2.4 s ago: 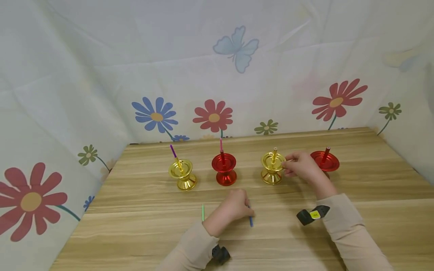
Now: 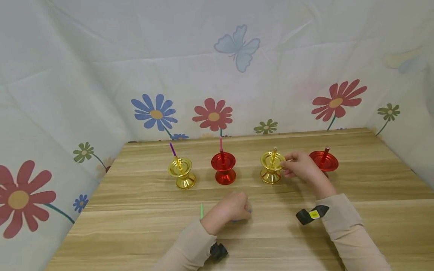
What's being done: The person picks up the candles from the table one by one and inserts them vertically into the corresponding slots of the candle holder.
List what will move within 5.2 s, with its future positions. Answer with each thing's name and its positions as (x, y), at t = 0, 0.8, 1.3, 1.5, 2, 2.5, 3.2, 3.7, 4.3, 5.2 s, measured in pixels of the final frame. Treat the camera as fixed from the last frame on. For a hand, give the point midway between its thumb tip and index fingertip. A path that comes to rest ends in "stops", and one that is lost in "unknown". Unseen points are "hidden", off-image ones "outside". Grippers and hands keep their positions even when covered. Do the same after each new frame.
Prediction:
blue candle: (248, 211) (248, 203) (249, 197) (251, 196) (250, 188) (246, 182) (252, 167) (261, 157) (267, 146) (273, 139)
left hand: (239, 212) (241, 205) (244, 197) (246, 196) (245, 188) (241, 182) (248, 167) (256, 158) (263, 148) (269, 138)

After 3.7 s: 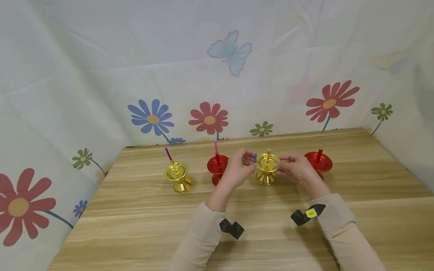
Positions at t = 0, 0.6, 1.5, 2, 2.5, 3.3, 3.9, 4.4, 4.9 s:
blue candle: (255, 159) (261, 148) (267, 141) (268, 141) stops
left hand: (251, 160) (257, 150) (263, 140) (264, 141) (264, 141) (266, 143) (265, 144) (264, 144) (259, 147)

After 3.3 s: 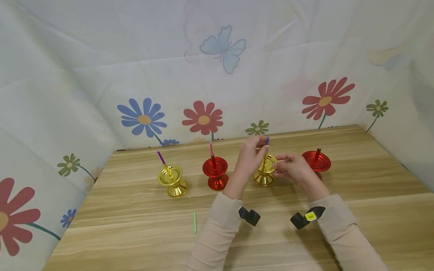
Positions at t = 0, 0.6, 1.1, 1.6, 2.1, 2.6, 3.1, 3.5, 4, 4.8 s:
left hand: (263, 143) (263, 144) (261, 144) (256, 148) (246, 155) (228, 164) (208, 177) (196, 190) (195, 207) (188, 220)
right hand: (268, 161) (267, 161) (270, 158) (273, 154) (279, 148) (289, 145) (310, 141) (320, 145) (323, 152) (318, 159)

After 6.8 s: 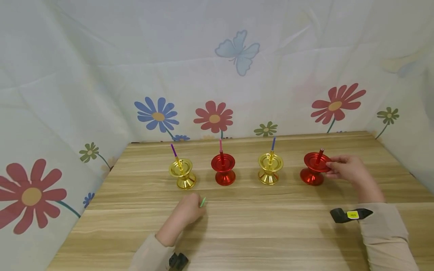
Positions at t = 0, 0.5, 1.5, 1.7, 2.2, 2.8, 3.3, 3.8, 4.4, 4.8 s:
green candle: (203, 202) (207, 193) (224, 187) (230, 186) (244, 186) (257, 183) (272, 180) (279, 175) (287, 171) (291, 165)
left hand: (197, 208) (203, 198) (219, 191) (225, 190) (240, 189) (253, 186) (267, 183) (273, 178) (282, 173) (285, 168)

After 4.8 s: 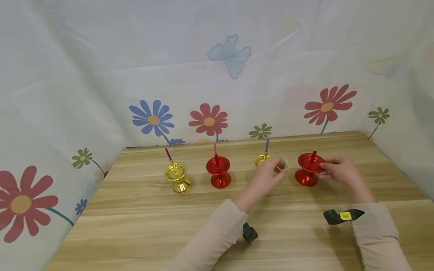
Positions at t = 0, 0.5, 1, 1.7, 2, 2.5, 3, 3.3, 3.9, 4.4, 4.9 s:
green candle: (285, 166) (295, 155) (295, 141) (309, 139) (312, 139) (314, 140) (317, 140) stops
left hand: (280, 168) (290, 157) (290, 145) (304, 143) (307, 143) (309, 144) stops

